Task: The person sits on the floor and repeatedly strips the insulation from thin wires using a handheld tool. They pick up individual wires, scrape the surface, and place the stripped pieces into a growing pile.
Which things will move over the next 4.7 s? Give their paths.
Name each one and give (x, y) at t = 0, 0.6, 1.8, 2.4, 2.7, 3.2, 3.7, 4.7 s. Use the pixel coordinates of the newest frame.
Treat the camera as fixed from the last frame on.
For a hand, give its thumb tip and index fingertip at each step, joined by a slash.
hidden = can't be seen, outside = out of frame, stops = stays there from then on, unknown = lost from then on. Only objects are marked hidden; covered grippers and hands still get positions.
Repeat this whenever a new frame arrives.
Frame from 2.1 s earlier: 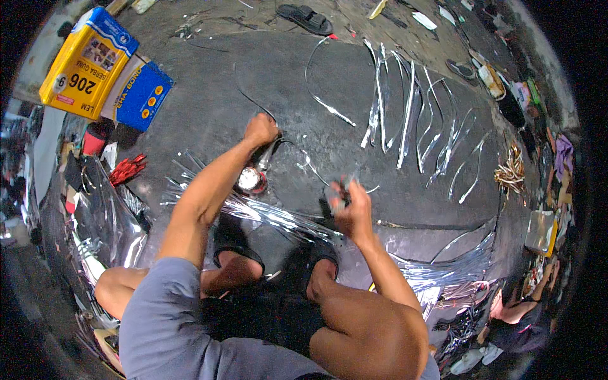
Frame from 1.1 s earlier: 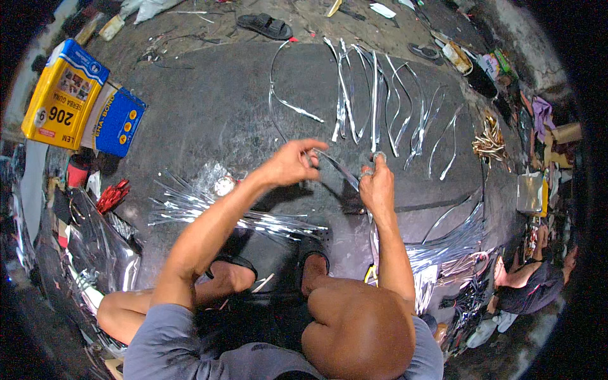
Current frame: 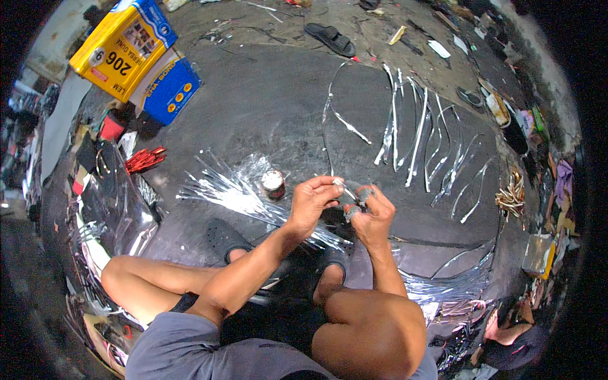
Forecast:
thin silver strip: (350, 194) (291, 200) hidden hidden hidden hidden hidden hidden
thin silver strip: (324, 135) (324, 135) (324, 135) (362, 228) (356, 214) (297, 194) (263, 217) hidden
thin silver strip: (332, 106) (332, 106) (332, 106) (332, 106) (332, 106) (332, 106) (332, 106) (366, 152)
left hand: (339, 187)/(340, 183) (234, 145)/(234, 147) (317, 221)/(320, 217) (359, 214)/(358, 212) (349, 204)/(351, 201) (250, 149)/(251, 147) (197, 161)/(195, 166) (382, 195)/(377, 187)
right hand: (348, 205)/(356, 195) (321, 230)/(322, 221) (347, 251)/(346, 237) (359, 239)/(370, 228) (351, 225)/(365, 218) (330, 234)/(339, 225) (335, 276)/(330, 262) (383, 219)/(397, 192)

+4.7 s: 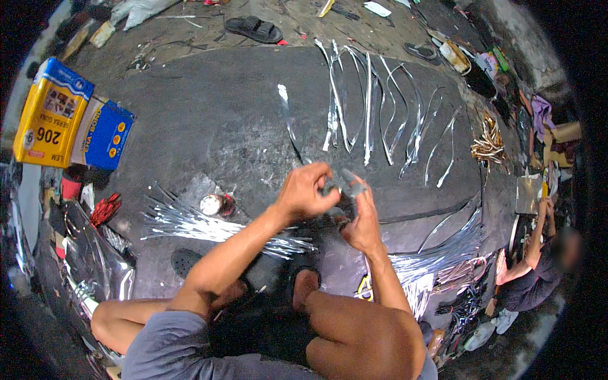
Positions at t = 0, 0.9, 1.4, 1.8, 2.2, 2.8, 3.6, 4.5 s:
thin silver strip: (296, 150) (261, 214) (266, 226) (252, 234) (204, 230) (233, 232) hidden hidden
thin silver strip: (434, 147) (434, 147) (434, 147) (434, 147) (434, 147) (434, 147) (408, 201) (292, 238)
left hand: (332, 189)/(324, 181) (241, 206)/(236, 195) (249, 214)/(243, 205) (237, 210)/(236, 204) (139, 186)/(141, 188) (157, 207)/(159, 212) (280, 231)/(287, 213) (277, 222)/(276, 216)
right hand: (340, 214)/(348, 182) (281, 233)/(284, 225) (261, 240)/(270, 226) (261, 239)/(265, 223) (293, 263)/(286, 253) (335, 267)/(334, 261) (388, 238)/(396, 234) (289, 242)/(291, 228)

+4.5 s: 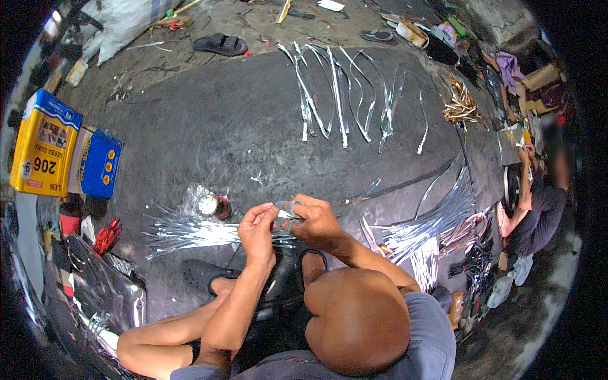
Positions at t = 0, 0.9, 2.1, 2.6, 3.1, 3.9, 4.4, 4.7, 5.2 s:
thin silver strip: (289, 216) (233, 237) hidden hidden hidden hidden hidden hidden hidden
thin silver strip: (425, 122) (425, 122) (430, 120) (406, 147) (335, 202) (263, 203) (246, 218) (223, 225) hidden
left hand: (272, 208)/(271, 203) (155, 219)/(156, 223) (295, 216)/(295, 204) (327, 225)/(329, 211) (283, 210)/(280, 205) (262, 207)/(259, 197) (207, 206)/(206, 208) (134, 202)/(136, 206) (145, 227)/(149, 234)
right hand: (287, 224)/(286, 209) (304, 251)/(303, 245) (404, 143)/(415, 148) (366, 178)/(359, 184) (301, 226)/(295, 208) (277, 217)/(282, 210) (276, 234)/(275, 225) (293, 246)/(288, 237) (344, 186)/(348, 181)

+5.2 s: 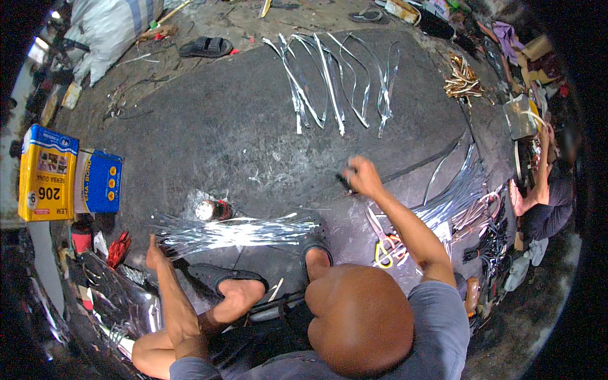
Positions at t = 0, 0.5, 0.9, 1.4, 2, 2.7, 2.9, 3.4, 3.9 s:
thin silver strip: (330, 84) (329, 79) (330, 49) (258, 181) (251, 183) (185, 167) (157, 175) (120, 127) hidden
thin silver strip: hidden hidden hidden (275, 122) (262, 134) (315, 171) (265, 183) (265, 187) (248, 138)
thin silver strip: hidden hidden hidden hidden hidden (357, 192) (351, 196) (298, 211) (298, 211)
left hand: (153, 236)/(158, 243) (138, 221)/(123, 222) (247, 168)/(244, 155) (284, 208)/(274, 194) (285, 206)/(277, 197) (101, 175)/(107, 171) (88, 178)/(92, 174) unknown
right hand: (346, 176)/(350, 170) (336, 114)/(340, 121) (385, 75)/(372, 75) (335, 217)/(307, 223) (340, 165)/(312, 173) (409, 182)/(401, 187) (425, 186)/(422, 186) (240, 151)/(231, 154) (241, 98)/(239, 94)

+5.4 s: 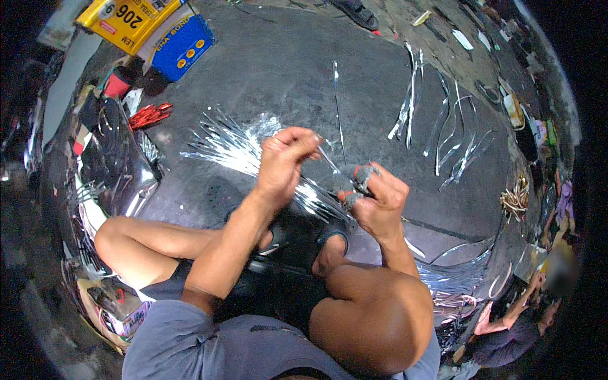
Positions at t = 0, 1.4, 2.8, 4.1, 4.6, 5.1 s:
thin silver strip: (337, 109) (345, 115) (317, 105) stops
thin silver strip: (379, 201) (379, 201) (405, 210) (383, 171) (319, 157) (275, 193)
left hand: (313, 139)/(314, 137) (346, 176)/(352, 171) (383, 174)/(393, 159) (362, 157)/(362, 152) (285, 115)/(285, 116) (199, 122)/(197, 128)
right hand: (345, 192)/(356, 179) (372, 200)/(383, 193) (410, 180)/(414, 171) (362, 177)/(376, 165) (340, 199)/(350, 190) (348, 247)/(351, 235)

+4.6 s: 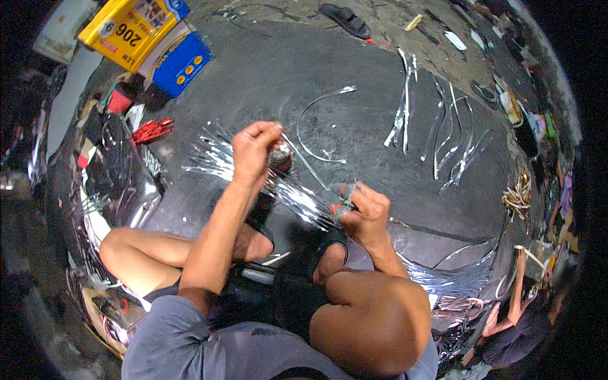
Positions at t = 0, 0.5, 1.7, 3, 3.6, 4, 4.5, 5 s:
thin silver strip: (299, 123) (299, 123) (345, 137) (279, 169) (272, 192) hidden hidden hidden
thin silver strip: (309, 166) (273, 203) hidden hidden hidden hidden hidden hidden
thin silver strip: (408, 109) (408, 109) (408, 109) (408, 109) (408, 109) (409, 111) (419, 135) (360, 113)
thin silver strip: (399, 111) (399, 111) (399, 111) (399, 111) (399, 111) (399, 111) (394, 88) (426, 89)
left hand: (279, 128)/(279, 129) (200, 136)/(198, 142) (371, 183)/(373, 176) (202, 112)/(203, 113) (205, 148)/(205, 157) (205, 132)/(190, 132) (394, 154)/(415, 134) (356, 67)/(358, 68)
right hand: (335, 206)/(344, 198) (347, 254)/(349, 243) (373, 206)/(388, 191) (334, 230)/(336, 222) (359, 227)/(363, 219) (393, 155)/(403, 151) (426, 179)/(425, 159) (357, 168)/(349, 126)

